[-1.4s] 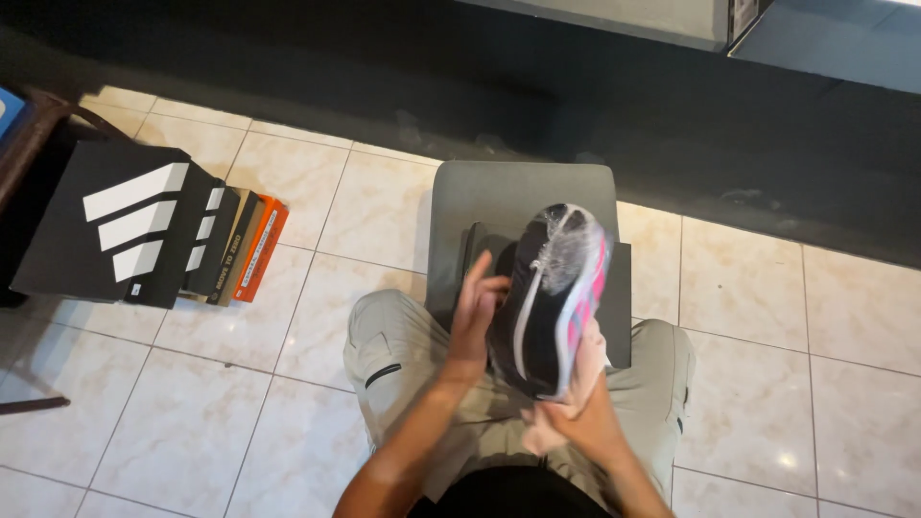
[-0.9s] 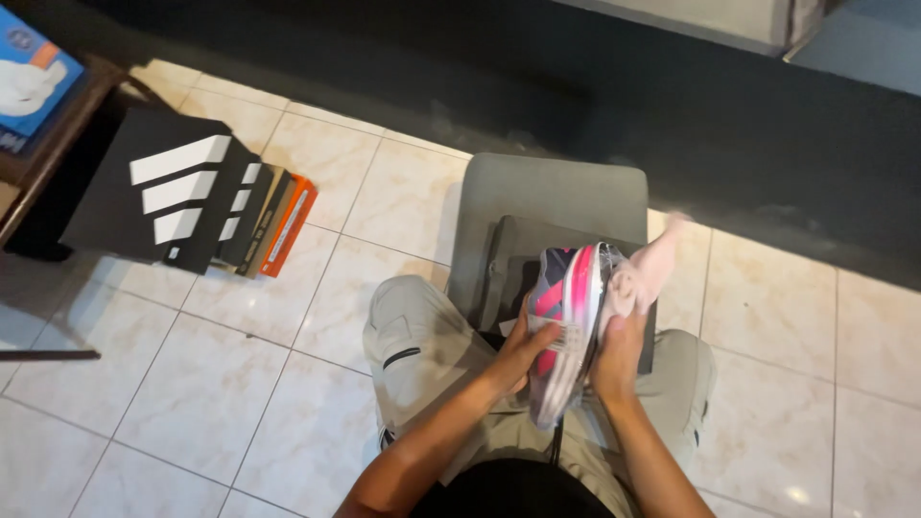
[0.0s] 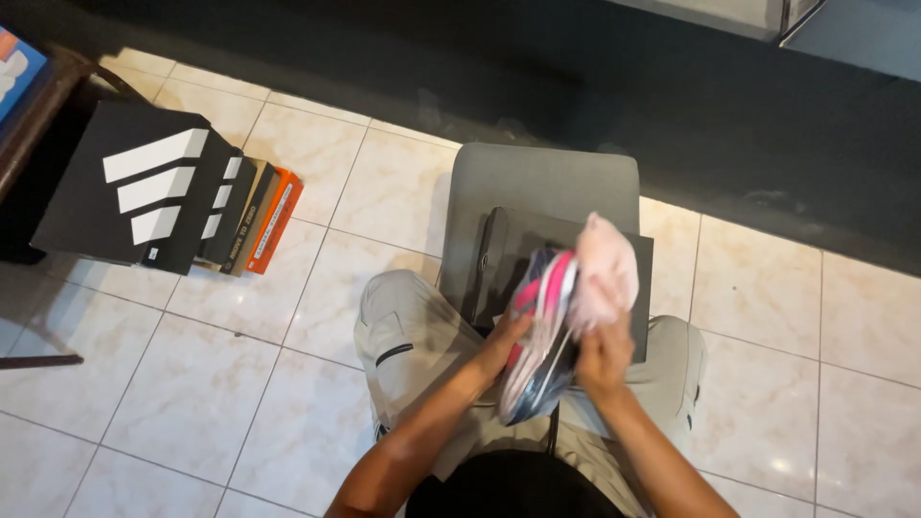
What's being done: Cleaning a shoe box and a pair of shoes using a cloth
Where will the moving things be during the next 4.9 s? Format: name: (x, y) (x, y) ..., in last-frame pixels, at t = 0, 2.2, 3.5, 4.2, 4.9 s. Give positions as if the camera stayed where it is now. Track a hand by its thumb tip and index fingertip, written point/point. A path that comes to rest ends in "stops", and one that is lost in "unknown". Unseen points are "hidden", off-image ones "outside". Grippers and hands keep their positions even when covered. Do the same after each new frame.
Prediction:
pink cloth: (603, 276) (626, 73) (603, 331) (664, 36) outside
purple and pink sneaker: (538, 334) (535, 324) (524, 196) outside outside
black Adidas shoe box: (525, 266) (525, 266) (560, 208) outside outside
left hand: (540, 315)/(540, 280) (411, 362)/(399, 341) (425, 175)/(431, 155) outside outside
right hand: (589, 322)/(573, 305) (635, 78)/(652, 68) (616, 273)/(620, 236) outside (654, 14)/outside

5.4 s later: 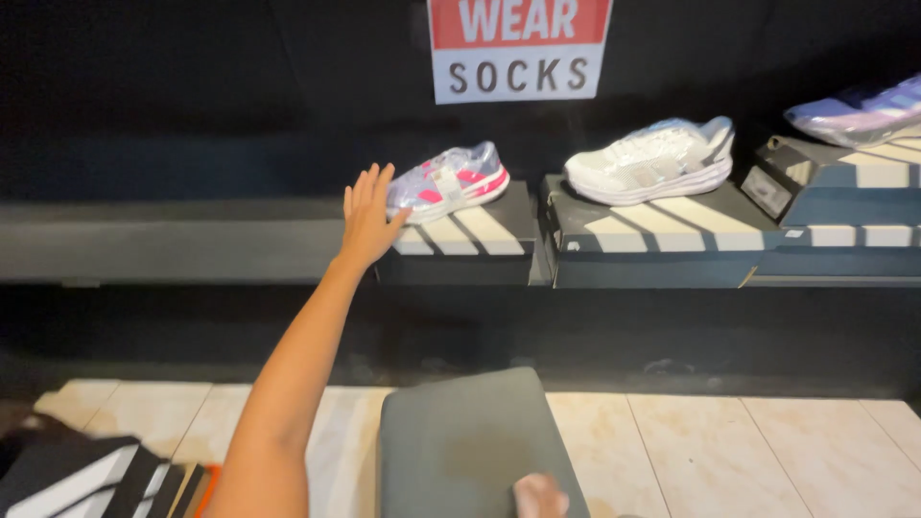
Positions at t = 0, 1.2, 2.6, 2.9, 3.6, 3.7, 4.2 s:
pink cloth: (538, 496) (479, 514) outside outside outside (258, 478) (336, 403)
purple and pink sneaker: (448, 184) hidden (576, 128) (576, 128) (576, 128) (576, 128) hidden
black Adidas shoe box: (79, 482) (79, 482) (79, 482) (110, 503) outside (192, 508) (223, 445)
grey padded stool: (475, 449) (338, 411) (147, 379) stops
left hand: (405, 215)/(388, 175) (300, 488)/(336, 451) outside/(118, 507) unknown
right hand: (516, 494)/(525, 479) (477, 486)/(493, 440) outside/(450, 504) outside outside outside/(220, 512) (315, 444)/(307, 415)

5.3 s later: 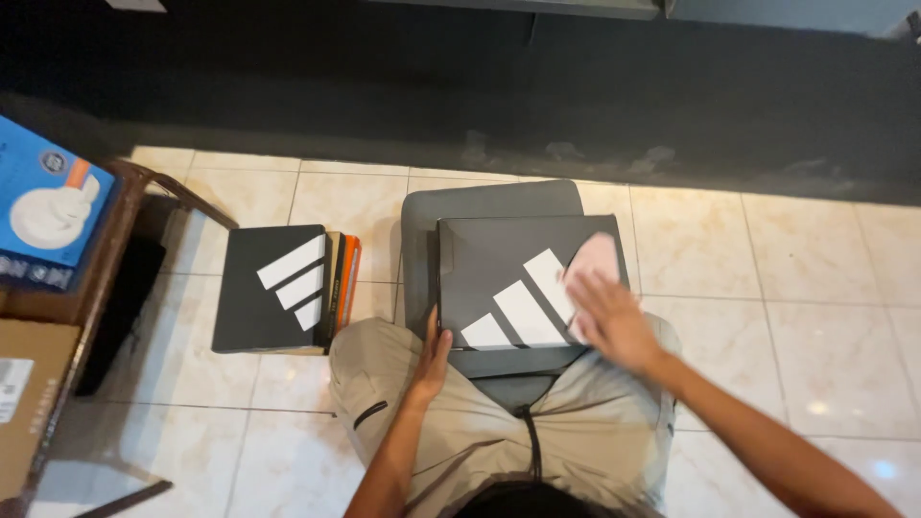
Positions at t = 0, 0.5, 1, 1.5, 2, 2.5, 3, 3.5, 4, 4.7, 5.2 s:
pink cloth: (591, 270) (589, 212) (569, 214) (585, 386) (579, 317) (530, 335) (479, 208) (620, 345) (636, 300) (471, 289) (611, 338)
black Adidas shoe box: (530, 282) (555, 278) (546, 298) (532, 307) (523, 308) (519, 292) (523, 291) (531, 303) (537, 308) (553, 305) (511, 298)
left hand: (449, 324)/(441, 298) (461, 326)/(450, 309) (462, 363)/(449, 348) (495, 318)/(464, 282) (484, 322)/(453, 284) (443, 300)/(452, 279) (472, 385)/(451, 349) (464, 306)/(424, 275) (462, 308)/(434, 276) (428, 390)/(420, 370) (460, 318)/(419, 301)
right hand: (573, 315)/(559, 281) (566, 230)/(572, 200) (550, 252)/(551, 229) (568, 352)/(590, 351) (565, 285)/(584, 291) (526, 383)/(520, 339) (485, 242)/(477, 214) (623, 295)/(634, 317) (634, 270)/(622, 259) (474, 310)/(454, 278) (589, 283)/(594, 297)

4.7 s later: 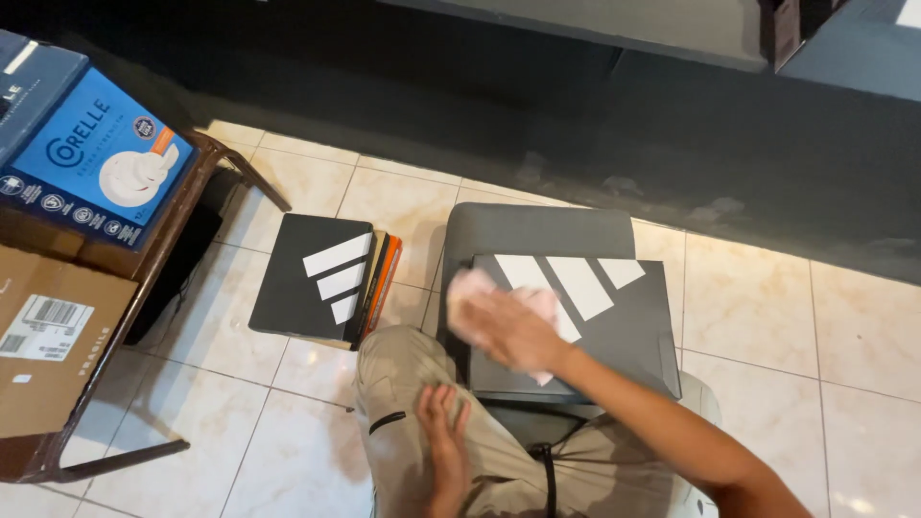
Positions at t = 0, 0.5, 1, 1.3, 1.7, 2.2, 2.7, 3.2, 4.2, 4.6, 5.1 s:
pink cloth: (492, 305) (629, 367) (583, 274) (614, 436) (537, 293) (572, 312) (600, 276) (659, 367) (609, 282) (518, 293) (627, 383)
black Adidas shoe box: (573, 328) (531, 317) (538, 328) (533, 328) (545, 329) (542, 323) (551, 320) (549, 318) (555, 309) (571, 309) (530, 315)
left hand: (441, 403)/(434, 382) (479, 333)/(439, 312) (492, 329)/(460, 295) (474, 327)/(454, 301) (472, 387)/(459, 361) (478, 403)/(474, 375) (495, 394)/(466, 353) (477, 311)/(450, 281) (482, 368)/(462, 336) (476, 382)/(456, 368) (495, 328)/(458, 308)
right hand: (494, 326)/(476, 293) (611, 309)/(615, 323) (563, 225)/(569, 230) (626, 382)/(617, 386) (496, 332)/(488, 301) (533, 351)/(526, 314) (572, 227)/(583, 234) (621, 285)/(634, 289) (577, 266)/(586, 233) (495, 321)/(489, 278) (607, 328)/(626, 333)

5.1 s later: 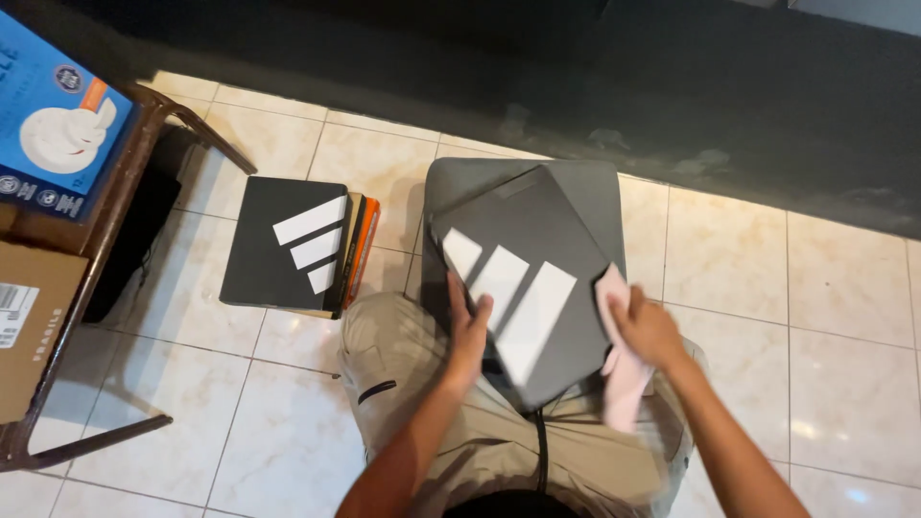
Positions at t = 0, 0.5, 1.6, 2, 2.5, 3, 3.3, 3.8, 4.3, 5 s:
pink cloth: (623, 353) (581, 259) (638, 291) (638, 303) (626, 246) (627, 354) (666, 288) (527, 177) (542, 249) (597, 289)
black Adidas shoe box: (527, 285) (537, 283) (534, 274) (544, 290) (531, 293) (531, 273) (526, 252) (537, 263) (550, 286) (537, 295)
left hand: (491, 299)/(452, 278) (491, 287)/(455, 259) (459, 317)/(425, 290) (476, 313)/(451, 279) (465, 373)/(424, 340) (453, 304)/(406, 296) (445, 235)/(416, 218) (514, 369)/(485, 340) (498, 311)/(475, 276) (479, 312)/(463, 280)
right hand: (605, 297)/(623, 301) (581, 180)/(572, 190) (615, 227)/(637, 239) (631, 250)/(647, 244) (581, 228)/(589, 200) (644, 294)/(643, 296) (648, 300)/(647, 305) (471, 194)/(472, 162) (502, 279)/(489, 239) (579, 286)/(597, 277)

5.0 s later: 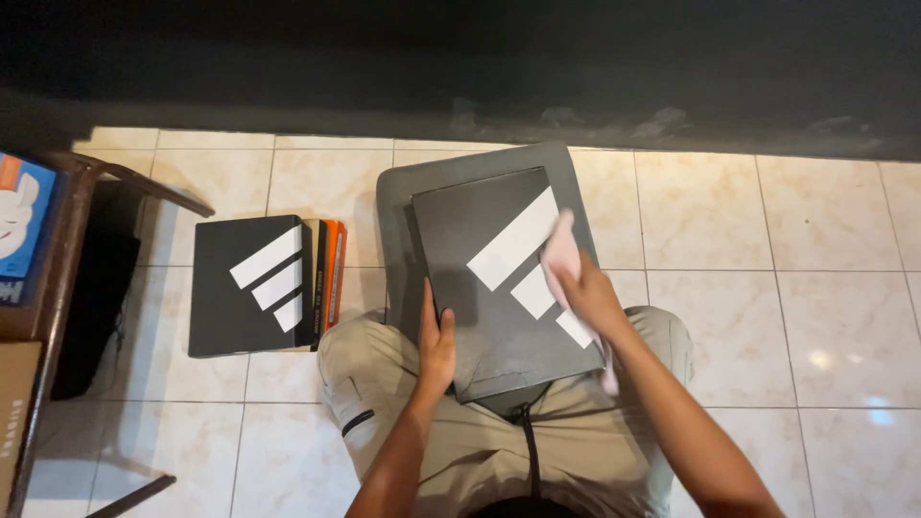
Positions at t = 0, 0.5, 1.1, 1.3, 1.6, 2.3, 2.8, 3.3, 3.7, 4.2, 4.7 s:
pink cloth: (566, 266) (504, 200) (523, 266) (524, 207) (594, 296) (470, 215) (545, 201) (549, 161) (616, 282) (465, 275) (598, 203)
black Adidas shoe box: (507, 282) (514, 257) (513, 266) (520, 268) (520, 275) (504, 269) (525, 266) (519, 266) (510, 276) (516, 273) (505, 249)
left hand: (451, 310)/(430, 280) (484, 381)/(448, 329) (474, 373)/(451, 334) (479, 372)/(452, 335) (481, 377)/(458, 341) (464, 361)/(443, 322) (431, 372)/(422, 339) (483, 384)/(444, 372) (447, 298)/(401, 266) (400, 299)/(395, 280) (487, 388)/(490, 370)
right hand: (547, 266)/(565, 253) (448, 236)/(441, 190) (487, 306)/(473, 265) (469, 228)/(466, 183) (590, 290)/(595, 279) (439, 260)/(425, 221) (512, 234)/(518, 190) (501, 159)/(525, 172) (607, 247)/(610, 261) (434, 291)/(421, 251) (551, 207)/(563, 166)

